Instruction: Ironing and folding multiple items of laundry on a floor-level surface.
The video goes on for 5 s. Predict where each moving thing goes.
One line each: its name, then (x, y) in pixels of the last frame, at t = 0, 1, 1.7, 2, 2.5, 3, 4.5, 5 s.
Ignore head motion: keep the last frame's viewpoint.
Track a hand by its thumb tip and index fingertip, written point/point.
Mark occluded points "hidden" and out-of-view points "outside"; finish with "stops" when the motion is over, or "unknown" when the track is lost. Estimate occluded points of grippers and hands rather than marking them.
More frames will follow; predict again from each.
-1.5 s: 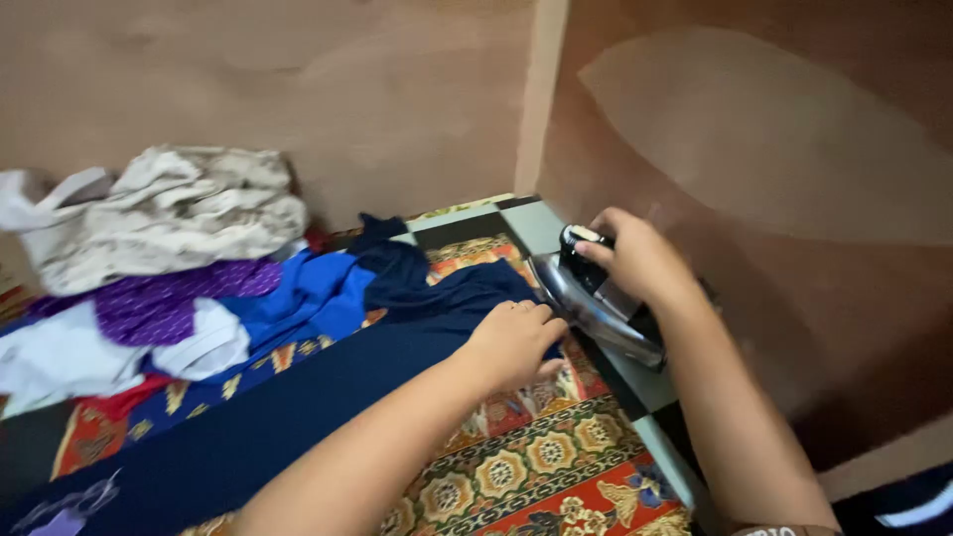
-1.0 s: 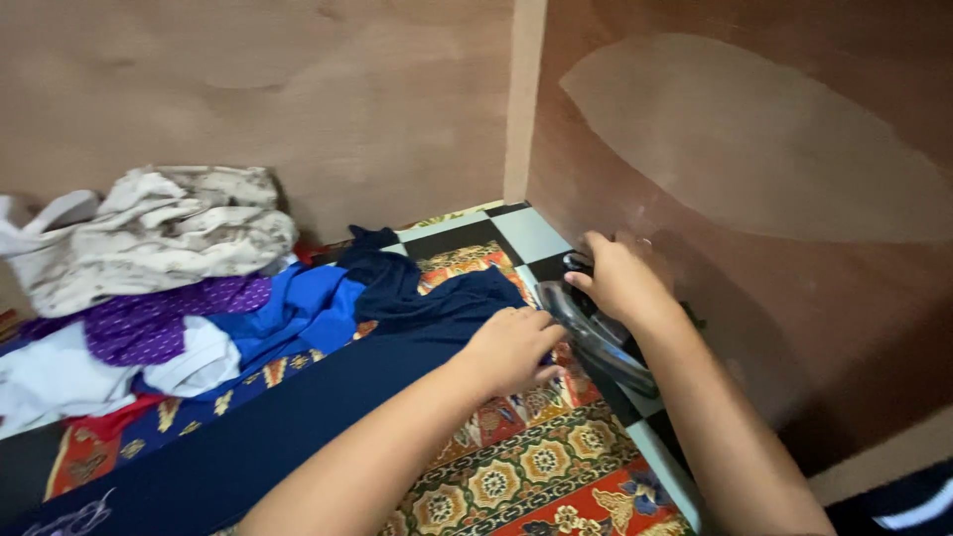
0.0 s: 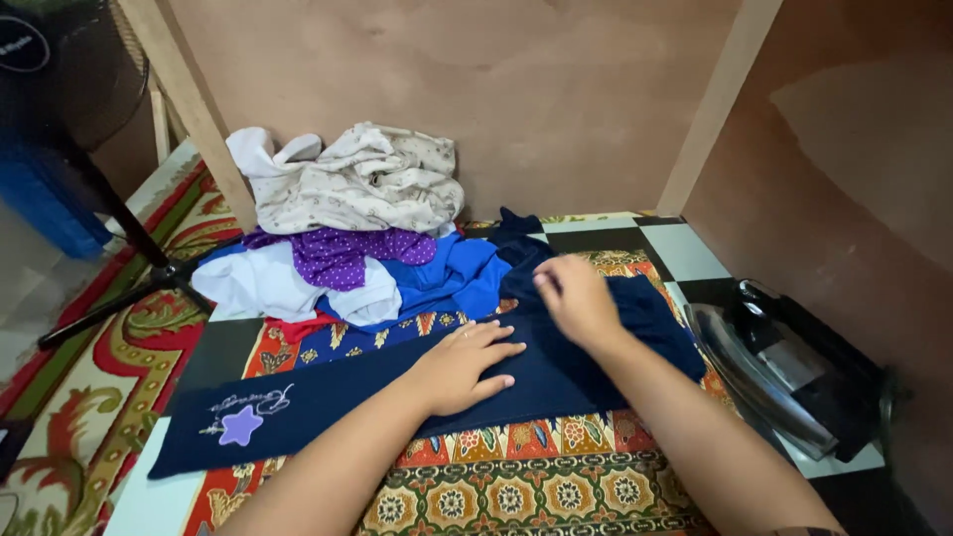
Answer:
navy blue pants: (462, 380) (448, 395) (437, 389) (432, 394) (423, 379) (415, 385) (420, 381) (394, 401)
left hand: (507, 384)/(520, 349) (478, 353)/(495, 323) (458, 335)/(442, 338) (465, 350)/(445, 343) (372, 299)/(359, 262) (390, 328)/(381, 305) (206, 387)/(199, 377) (350, 327)/(337, 308)
right hand: (539, 280)/(542, 273) (514, 391)/(505, 386) (536, 393)/(545, 382) (476, 395)/(476, 365) (478, 390)/(470, 376) (445, 416)/(441, 391) (217, 424)/(220, 415) (400, 380)/(403, 371)

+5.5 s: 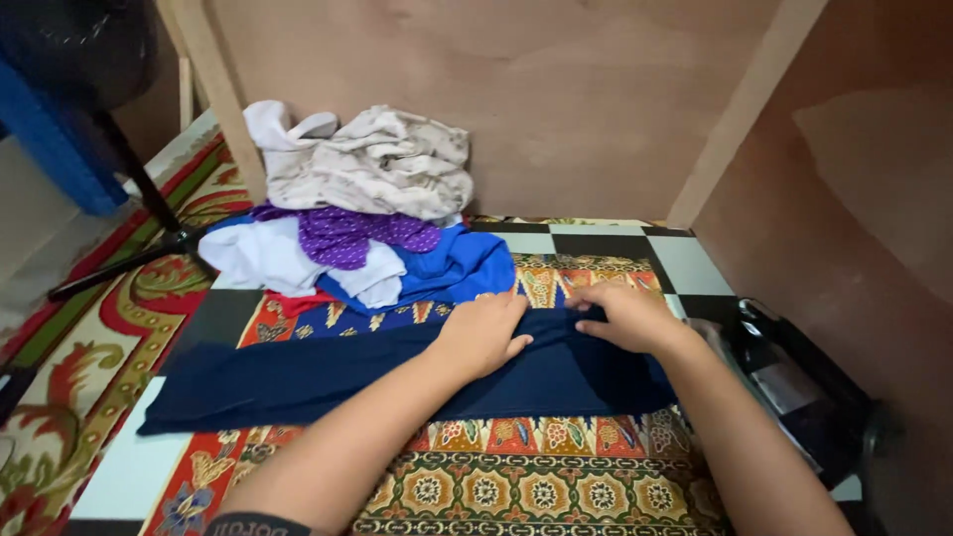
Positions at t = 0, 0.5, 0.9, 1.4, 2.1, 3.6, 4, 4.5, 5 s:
navy blue pants: (424, 372) (430, 362) (430, 359) (428, 366) (415, 366) (423, 373) (413, 372) (447, 376) (444, 370)
left hand: (527, 348)/(518, 317) (537, 365)/(537, 350) (551, 385)/(548, 369) (544, 378)/(556, 362) (552, 354)/(548, 348) (601, 419)/(581, 396) (576, 384)/(557, 376) (442, 334)/(433, 325) (467, 334)/(453, 327)
right hand: (579, 330)/(573, 307) (612, 333)/(594, 316) (612, 306)/(590, 280) (626, 330)/(622, 313) (646, 320)/(671, 322) (666, 366)/(638, 329) (645, 343)/(626, 319) (472, 428)/(473, 406) (477, 413)/(480, 401)

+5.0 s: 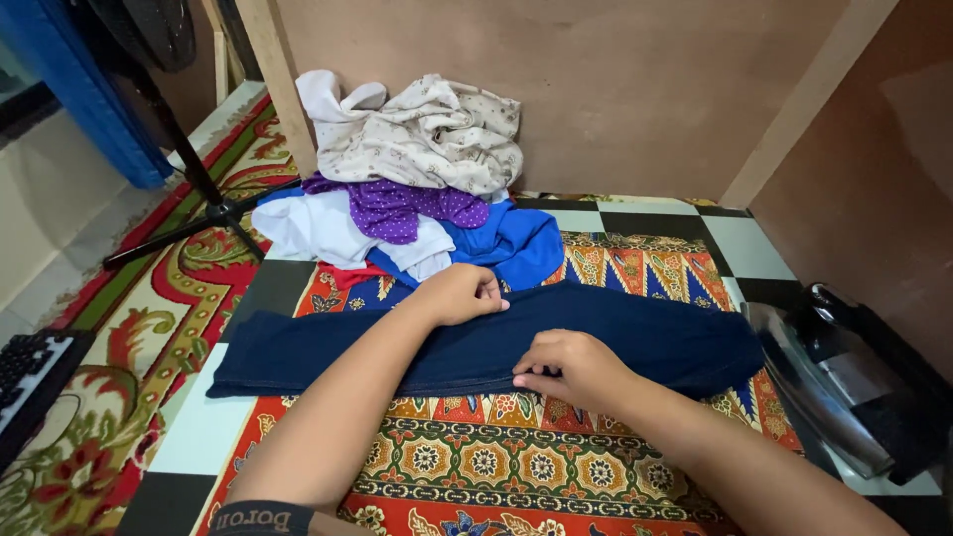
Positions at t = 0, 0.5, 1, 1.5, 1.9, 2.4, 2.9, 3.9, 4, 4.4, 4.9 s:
navy blue pants: (484, 345) (485, 345) (513, 334) (494, 335) (476, 333) (467, 331) (493, 341) (484, 332) (475, 329) (451, 349) (455, 344)
left hand: (506, 310)/(491, 303) (503, 296)/(491, 286) (370, 310)/(374, 307) (278, 324)/(283, 314) (265, 319)/(264, 310) (252, 313)/(257, 301) (333, 311)/(333, 291) (438, 299)/(420, 294) (439, 302)/(423, 295) (545, 347)/(533, 336) (660, 414)/(643, 384)
right hand: (519, 389)/(521, 377) (513, 406)/(517, 396) (457, 410)/(457, 403) (265, 395)/(271, 381) (223, 388)/(229, 369) (211, 374)/(218, 364) (374, 353)/(369, 347) (414, 401)/(409, 387) (434, 392)/(426, 380) (584, 331)/(577, 323) (630, 331)/(628, 325)

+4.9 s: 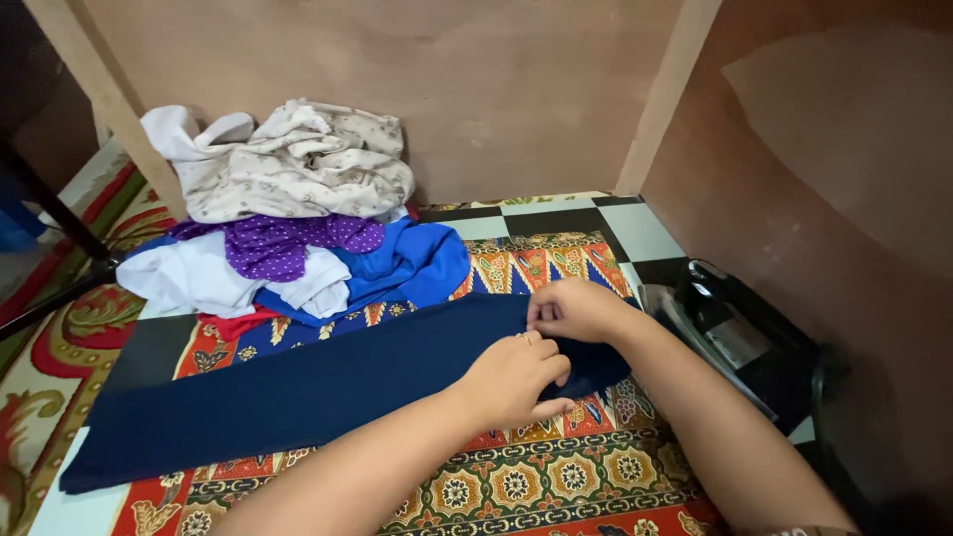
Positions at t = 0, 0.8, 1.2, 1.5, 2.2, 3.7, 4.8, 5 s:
black and chrome clothes iron: (736, 339) (736, 339) (736, 339) (736, 339) (736, 339) (736, 339) (723, 341) (716, 321)
navy blue pants: (365, 380) (364, 377) (393, 373) (398, 373) (402, 369) (371, 376) (437, 343) (339, 388)
left hand: (570, 411)/(551, 385) (578, 398)/(568, 387) (472, 292)/(465, 287) (479, 294)/(466, 286) (492, 287)/(480, 276) (575, 383)/(576, 341) (680, 398)/(702, 363) (627, 368)/(638, 339)
right hand: (540, 333)/(537, 327) (539, 295)/(545, 287) (593, 284)/(589, 285) (604, 308)/(608, 297) (610, 300)/(617, 284) (593, 316)/(569, 275) (746, 326)/(725, 269) (758, 293)/(748, 238)

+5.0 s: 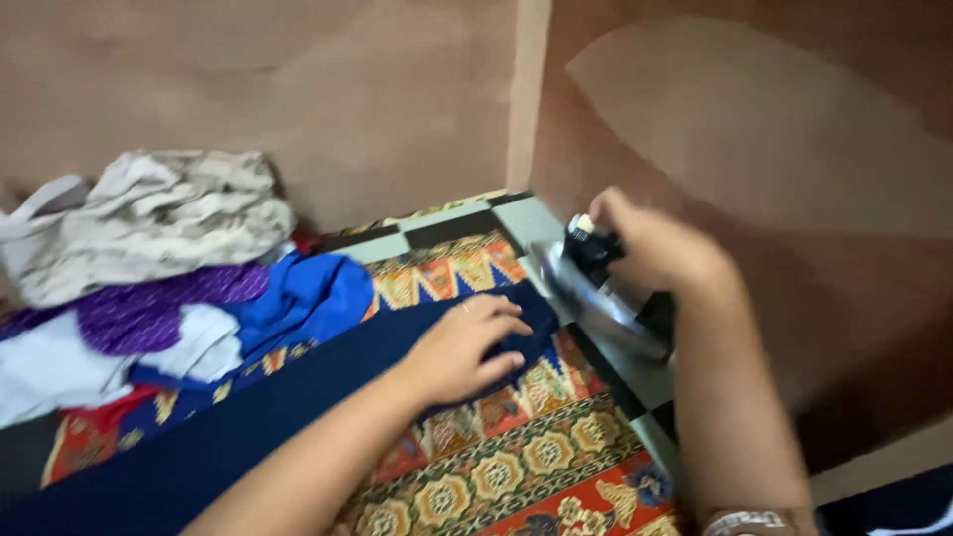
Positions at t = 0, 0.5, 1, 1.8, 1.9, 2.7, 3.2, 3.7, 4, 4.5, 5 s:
black and chrome clothes iron: (599, 295) (420, 334) (396, 358) (421, 325) (422, 326) (432, 379) (428, 339) (427, 327) (425, 325) (408, 356) (267, 427)
left hand: (518, 363)/(523, 332) (339, 364)/(336, 342) (322, 372)/(338, 340) (377, 411)/(335, 338) (377, 414)/(335, 339) (350, 387)/(350, 346) (370, 402)/(343, 341) (369, 404)/(342, 343) (367, 404)/(341, 344) (278, 393)/(281, 375) (252, 397)/(260, 382)
right hand: (618, 264)/(598, 216) (429, 300)/(384, 267) (385, 344)/(363, 302) (394, 306)/(386, 278) (401, 299)/(395, 272) (420, 362)/(387, 345) (411, 321)/(389, 288) (399, 307)/(389, 275) (399, 305)/(391, 275) (393, 339)/(369, 316) (229, 409)/(219, 380)

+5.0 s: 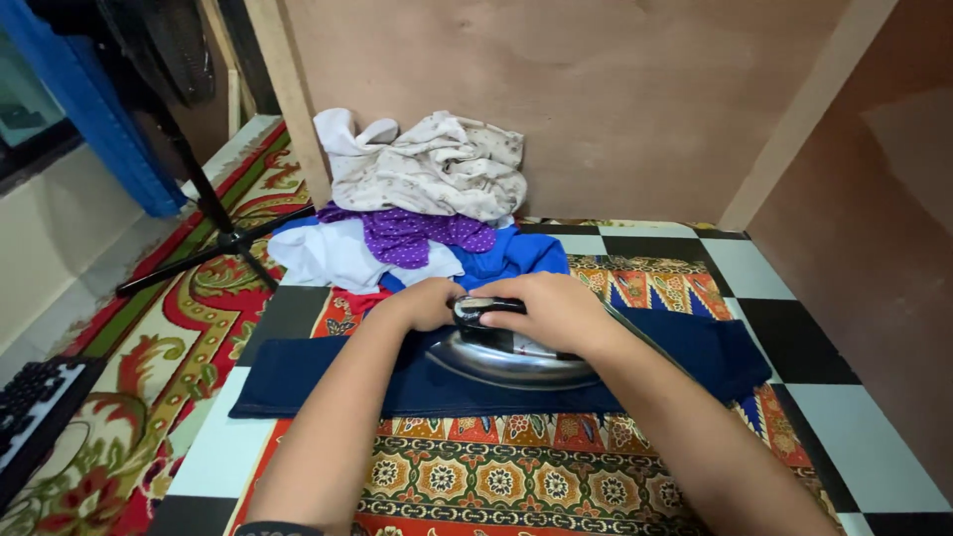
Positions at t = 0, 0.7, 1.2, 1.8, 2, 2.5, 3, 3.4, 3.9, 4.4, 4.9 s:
black and chrome clothes iron: (509, 350) (558, 335) (543, 366) (593, 356) (558, 335) (467, 344) (373, 347) (358, 344) (311, 363) (320, 351) (331, 343)
left hand: (458, 322)/(466, 313) (468, 316)/(469, 313) (467, 328)/(470, 316) (429, 334)/(418, 332) (405, 334)/(404, 331) (378, 333)/(373, 330) (306, 345)/(313, 333) (291, 344)/(297, 332) (282, 346)/(289, 333) (285, 343)/(288, 332) (283, 338)/(286, 332)
right hand: (487, 323)/(480, 297) (539, 314)/(524, 284) (526, 345)/(504, 322) (584, 338)/(555, 313) (541, 306)/(527, 281) (438, 313)/(430, 288) (334, 319)/(336, 295) (321, 317)/(321, 295) (276, 344)/(263, 324) (285, 319)/(284, 294) (289, 318)/(291, 293)

